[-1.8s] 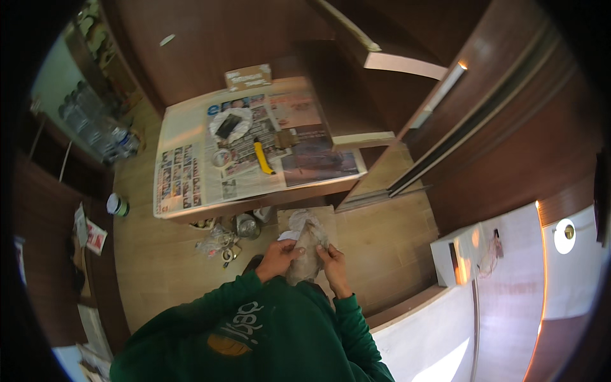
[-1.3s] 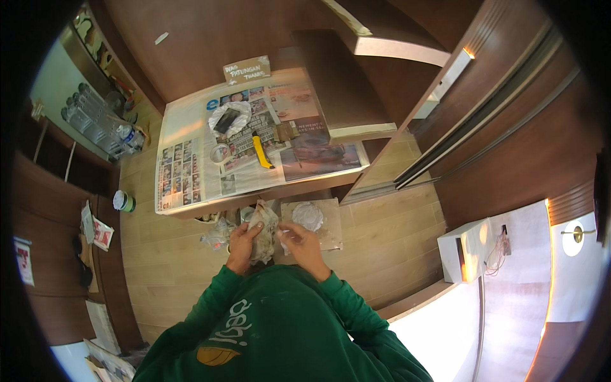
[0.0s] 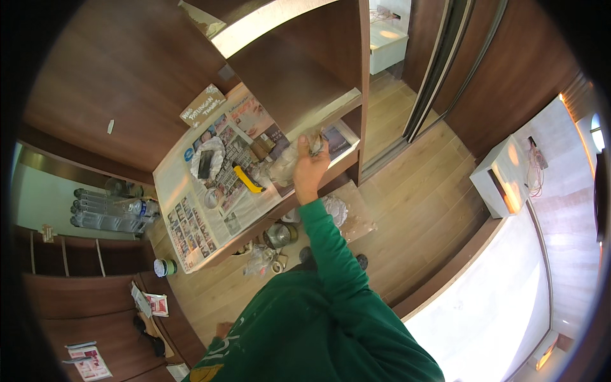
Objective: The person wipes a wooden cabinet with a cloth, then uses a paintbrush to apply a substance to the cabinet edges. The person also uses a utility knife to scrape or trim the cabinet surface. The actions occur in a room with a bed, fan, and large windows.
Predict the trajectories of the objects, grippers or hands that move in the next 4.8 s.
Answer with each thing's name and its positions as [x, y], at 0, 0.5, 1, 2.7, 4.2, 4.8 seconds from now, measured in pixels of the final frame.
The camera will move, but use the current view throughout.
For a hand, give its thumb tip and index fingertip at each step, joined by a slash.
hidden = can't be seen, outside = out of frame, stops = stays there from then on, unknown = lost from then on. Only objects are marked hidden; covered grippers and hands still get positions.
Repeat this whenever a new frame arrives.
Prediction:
stained beige cloth: [290, 162] [290, 159] [283, 162] [292, 257] [238, 219] [333, 223]
left hand: [234, 324]/[237, 325] [238, 314]/[239, 314] [234, 321]/[237, 322] [280, 263]/[281, 262] [204, 215]/[212, 214] [307, 233]/[306, 236]
right hand: [309, 132]/[315, 130] [303, 140]/[309, 140] [305, 143]/[305, 142] [318, 241]/[317, 244] [296, 161]/[301, 153] [293, 158]/[295, 155]

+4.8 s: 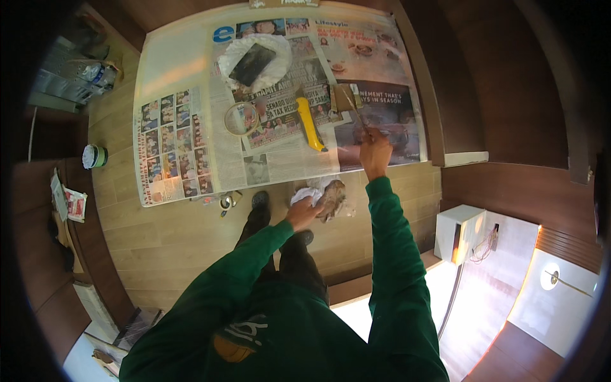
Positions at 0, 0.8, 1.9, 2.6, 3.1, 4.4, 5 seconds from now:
stained beige cloth: [330, 199] [326, 184] stops
thin paintbrush: [359, 117] [398, 228] [452, 277] [454, 275] [440, 230] [433, 217] [435, 218]
small square paint tray: [344, 97] [342, 97] [429, 238] [435, 220] [319, 209] [290, 238] [288, 234]
left hand: [322, 208]/[313, 207] [335, 116]/[327, 82] [393, 248]/[408, 196] [400, 233]/[400, 176] [298, 233]/[255, 175] [276, 258]/[224, 204] [275, 254]/[226, 199]
right hand: [366, 133]/[366, 128] [383, 247]/[393, 230] [459, 282]/[459, 275] [459, 286]/[458, 277] [448, 248]/[443, 234] [431, 227]/[433, 215] [432, 230]/[435, 218]

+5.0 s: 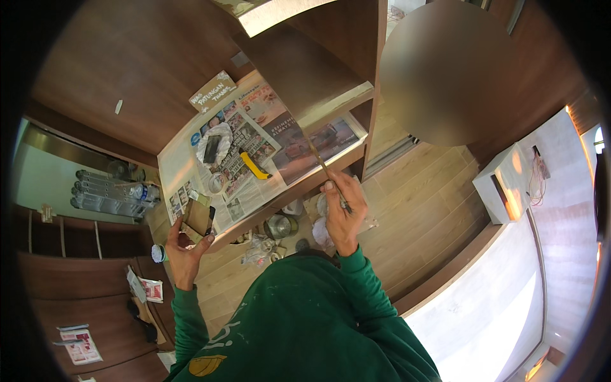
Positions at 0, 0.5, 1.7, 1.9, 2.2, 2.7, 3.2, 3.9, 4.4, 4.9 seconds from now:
thin paintbrush: [327, 172] [328, 176] [324, 184] [324, 181] [326, 181] [325, 179] [323, 179] [325, 182] [322, 173] [376, 170]
small square paint tray: [198, 218] [198, 216] [197, 218] [197, 219] [201, 218] [202, 217] [203, 217] [205, 218] [208, 219] [221, 218]
left hand: [209, 237]/[184, 215] [210, 237]/[185, 214] [209, 238]/[184, 214] [208, 239]/[184, 216] [211, 237]/[190, 214] [213, 238]/[191, 215] [214, 238]/[192, 216] [216, 236]/[190, 214] [217, 238]/[193, 216] [231, 238]/[207, 216]
right hand: [331, 184]/[330, 172] [330, 185]/[329, 173] [322, 189]/[325, 179] [323, 189]/[326, 178] [324, 188]/[327, 177] [324, 186]/[325, 176] [321, 187]/[325, 175] [325, 189]/[326, 178] [325, 185]/[325, 173] [395, 184]/[383, 174]

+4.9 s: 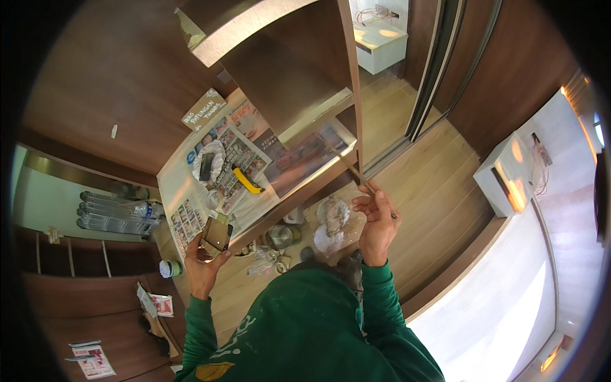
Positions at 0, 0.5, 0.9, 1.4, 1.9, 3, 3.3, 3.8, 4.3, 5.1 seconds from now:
thin paintbrush: [361, 179] [368, 150] [366, 146] [372, 142] [366, 151] [379, 139] [377, 141] [379, 140] [367, 162] [294, 227]
small square paint tray: [216, 235] [224, 237] [223, 237] [224, 235] [224, 233] [227, 232] [227, 232] [227, 233] [229, 232] [261, 223]
left hand: [226, 254]/[203, 234] [235, 255]/[211, 235] [234, 256]/[209, 236] [233, 252]/[209, 234] [233, 251]/[210, 232] [235, 250]/[212, 232] [235, 250]/[213, 232] [236, 251]/[213, 233] [239, 250]/[217, 231] [274, 249]/[238, 219]
right hand: [381, 191]/[369, 181] [388, 161]/[377, 152] [384, 156]/[373, 148] [387, 150]/[378, 142] [380, 156]/[370, 148] [388, 152]/[383, 139] [388, 152]/[381, 140] [391, 151]/[385, 140] [384, 175]/[374, 164] [302, 230]/[302, 220]

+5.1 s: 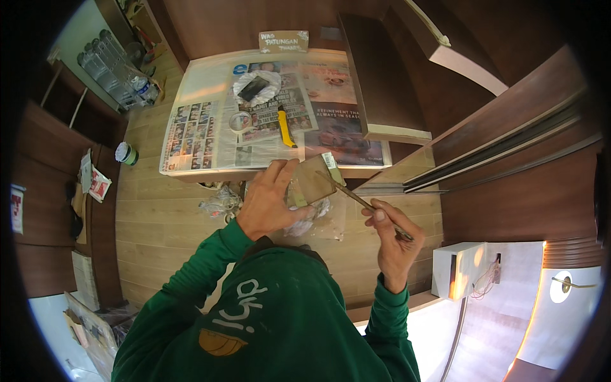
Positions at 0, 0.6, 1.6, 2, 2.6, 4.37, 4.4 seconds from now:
thin paintbrush: [367, 205] [330, 219] [418, 217] [429, 180] [415, 171] [400, 170] [400, 170]
small square paint tray: [314, 180] [292, 189] [323, 178] [269, 213] [263, 222] stops
left hand: [307, 208]/[296, 161] [284, 217]/[275, 169] [330, 207]/[300, 170] [284, 235]/[250, 211] [276, 244]/[244, 222] [281, 248]/[247, 227] [281, 247]/[247, 227]
right hand: [377, 212]/[374, 204] [337, 224]/[335, 218] [435, 227]/[427, 216] [441, 191]/[434, 182] [427, 179]/[418, 171] [413, 178]/[405, 169] [411, 177]/[403, 169]

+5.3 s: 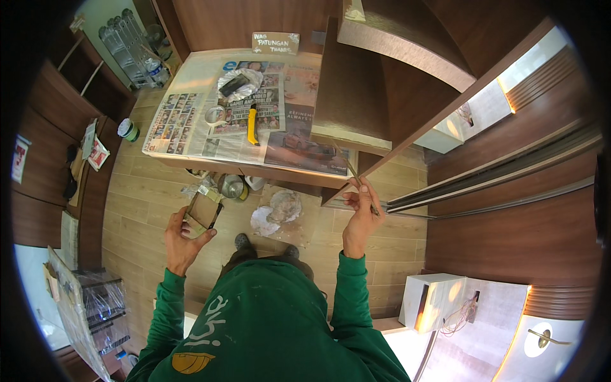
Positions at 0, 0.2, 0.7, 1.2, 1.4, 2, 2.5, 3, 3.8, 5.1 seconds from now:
thin paintbrush: [359, 181] [367, 186] [383, 193] [377, 191] [362, 191] [375, 192] [393, 196] [394, 197] [326, 194] [295, 144]
small square paint tray: [203, 210] [204, 209] [207, 207] [205, 207] [206, 207] [206, 207] [211, 205] [214, 203] [231, 182] [288, 125]
left hand: [212, 232]/[188, 207] [213, 233]/[190, 206] [215, 230]/[193, 204] [213, 230]/[193, 204] [214, 230]/[193, 204] [215, 230]/[193, 203] [218, 228]/[195, 202] [220, 226]/[199, 199] [234, 204]/[216, 176] [213, 163]/[207, 149]
right hand: [364, 186]/[361, 177] [376, 194]/[374, 184] [384, 204]/[386, 193] [378, 202]/[378, 192] [365, 200]/[365, 189] [378, 201]/[377, 191] [397, 206]/[398, 195] [394, 207]/[396, 197] [346, 204]/[337, 198] [299, 148]/[306, 144]

